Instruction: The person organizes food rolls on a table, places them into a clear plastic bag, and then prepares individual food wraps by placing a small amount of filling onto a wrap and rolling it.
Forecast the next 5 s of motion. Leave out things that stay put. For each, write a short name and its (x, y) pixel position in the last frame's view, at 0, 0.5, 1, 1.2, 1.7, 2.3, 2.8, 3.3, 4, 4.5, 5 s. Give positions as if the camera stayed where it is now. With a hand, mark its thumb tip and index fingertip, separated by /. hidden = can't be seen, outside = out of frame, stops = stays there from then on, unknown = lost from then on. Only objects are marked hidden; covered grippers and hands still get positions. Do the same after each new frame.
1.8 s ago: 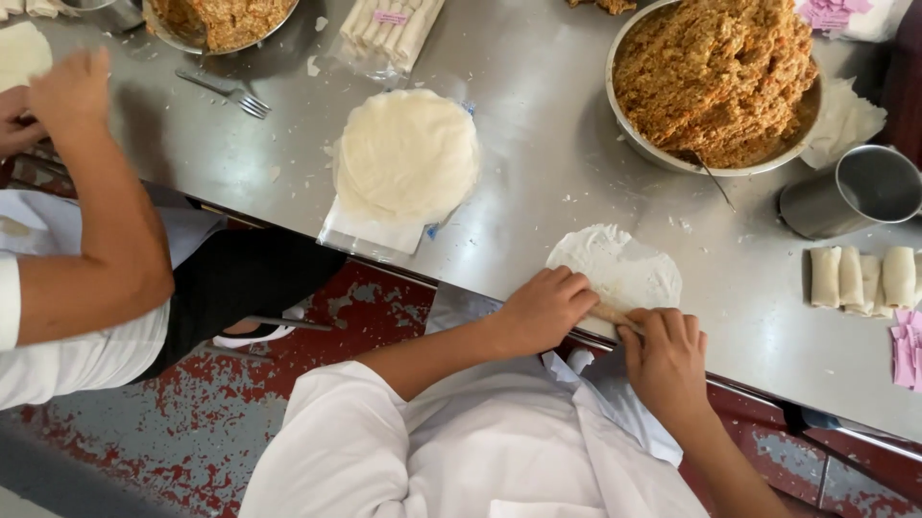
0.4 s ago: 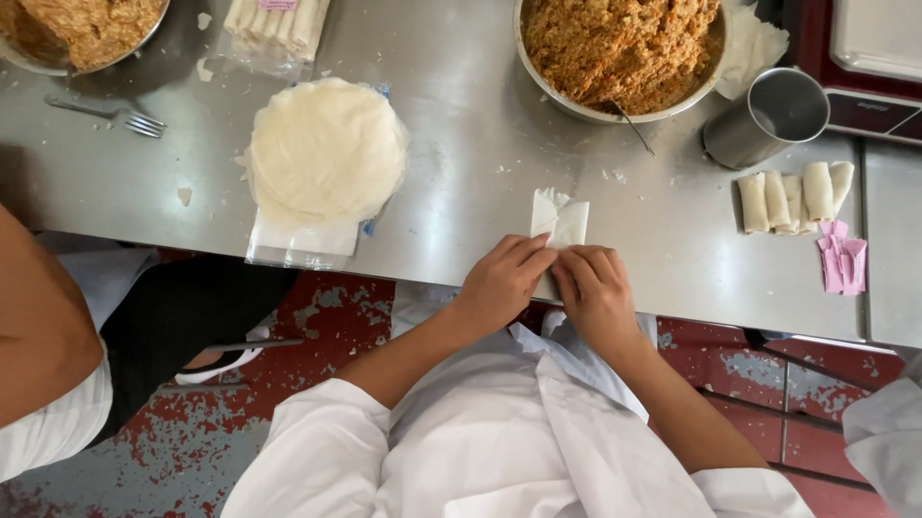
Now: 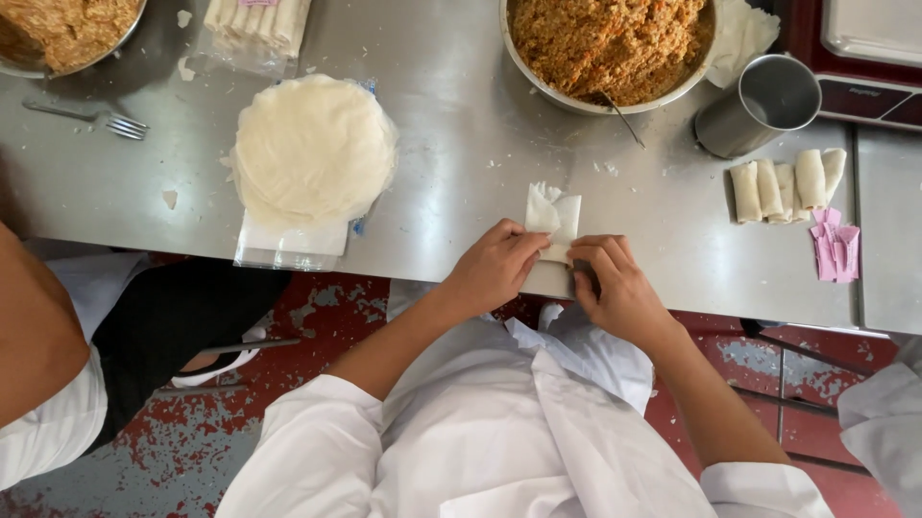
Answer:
spring roll in thin white wrapper: (553, 242) (554, 243) (554, 230) (556, 231) (557, 225) (556, 225) (555, 222) (551, 208) (561, 189) (559, 257) (699, 185)
left hand: (537, 251)/(553, 243) (535, 259)/(534, 254) (542, 222)/(546, 212) (536, 241)/(544, 243) (539, 232)/(542, 227) (535, 231)/(543, 225) (537, 233)/(542, 229) (546, 193)/(547, 197) (554, 182)/(540, 188) (545, 258)/(542, 235) (478, 206)/(478, 181)
right hand: (577, 273)/(572, 258) (571, 270)/(568, 256) (575, 227)/(582, 223) (584, 241)/(580, 237) (571, 241)/(570, 222) (637, 180)/(640, 151) (566, 241)/(568, 218) (573, 202)/(577, 197) (562, 198)/(570, 180) (587, 243)/(580, 241) (698, 203)/(710, 197)

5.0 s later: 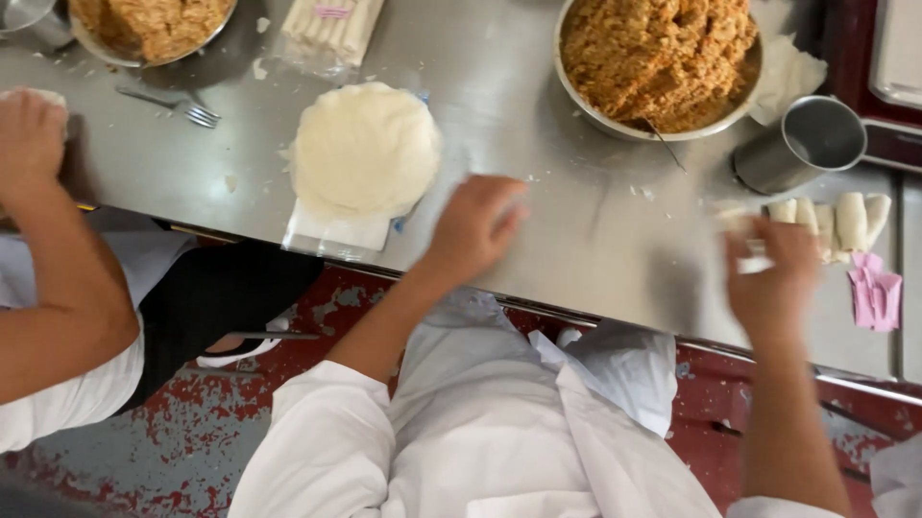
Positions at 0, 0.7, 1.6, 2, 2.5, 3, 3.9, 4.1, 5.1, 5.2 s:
spring roll in thin white wrapper: (740, 213) (784, 225) stops
thin white spring roll wrapper: hidden (382, 126) (607, 250) (595, 265) (589, 273) (591, 265) (591, 265) (591, 265) (603, 240) (598, 233)
metal fork: (663, 141) (663, 141) (663, 141) (663, 141) (663, 141) (830, 68) (718, 133) (662, 256) (658, 153) (661, 156)
dollop of orange filling: hidden hidden hidden hidden hidden hidden (625, 125) (586, 276) hidden hidden
left hand: (520, 211)/(522, 188) (351, 91)/(356, 80) (587, 295)/(594, 288) (584, 284)/(590, 258) (580, 295)/(560, 240) (579, 299)/(560, 241) (567, 332)/(583, 264) (548, 286)/(550, 308) (599, 238)/(593, 228) (592, 260)/(585, 258)
right hand: (737, 231)/(750, 226) (714, 234)/(709, 225) (771, 154)/(797, 130) (663, 198)/(676, 166) (588, 209)/(590, 186) (872, 69)/(847, 67) (753, 127)/(727, 130) (688, 251)/(674, 258) (639, 212)/(635, 216) (604, 262)/(607, 251)

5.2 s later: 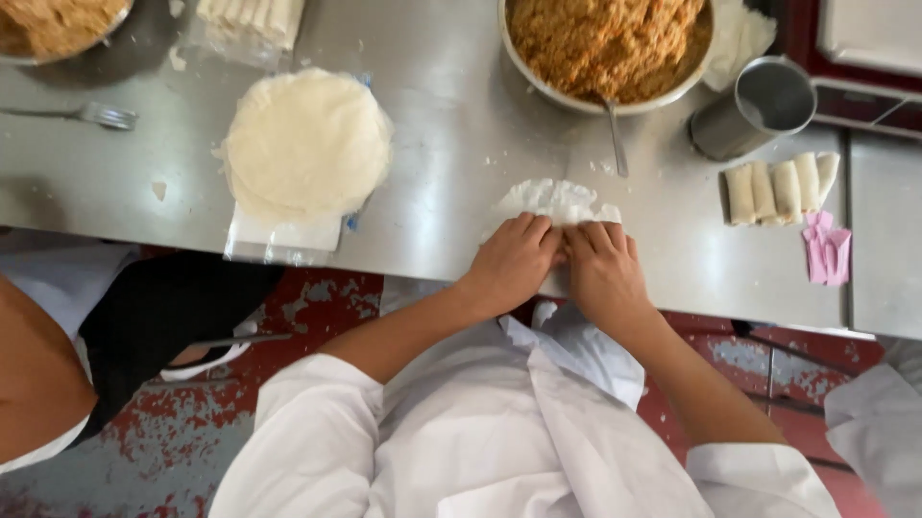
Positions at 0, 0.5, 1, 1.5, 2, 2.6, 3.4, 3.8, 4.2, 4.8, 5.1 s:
thin white spring roll wrapper: (559, 220) (558, 248) (555, 244) (556, 234) (556, 232) (556, 230) (558, 212) (555, 198) (560, 179) (553, 260) (552, 256)
left hand: (555, 249)/(548, 248) (526, 266)/(522, 266) (517, 279)/(524, 253) (534, 253)/(551, 244) (548, 260)/(565, 238) (550, 224)/(545, 227) (544, 201)/(552, 201) (540, 191)/(541, 194) (544, 178)/(540, 187) (543, 271)/(537, 245) (544, 263)/(555, 243)
right hand: (567, 250)/(570, 238) (589, 280)/(603, 273) (576, 294)/(584, 259) (570, 254)/(573, 245) (553, 268)/(549, 257) (578, 227)/(586, 230) (579, 200)/(586, 197) (563, 194)/(582, 196) (566, 193)/(572, 177) (576, 258)/(574, 246) (556, 275)/(570, 232)

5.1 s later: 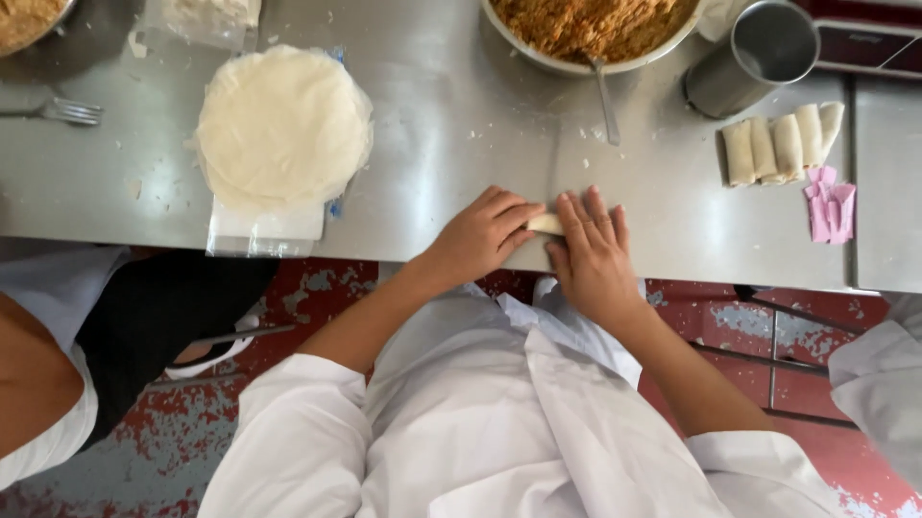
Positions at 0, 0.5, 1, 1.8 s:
thin white spring roll wrapper: (545, 224) (555, 258) (566, 230) (759, 132)
left hand: (535, 232)/(546, 210) (555, 242)/(536, 237) (558, 233)/(556, 219) (548, 233)/(556, 213)
right hand: (550, 244)/(561, 198) (545, 270)/(566, 242) (568, 247)/(577, 216) (743, 146)/(778, 145)

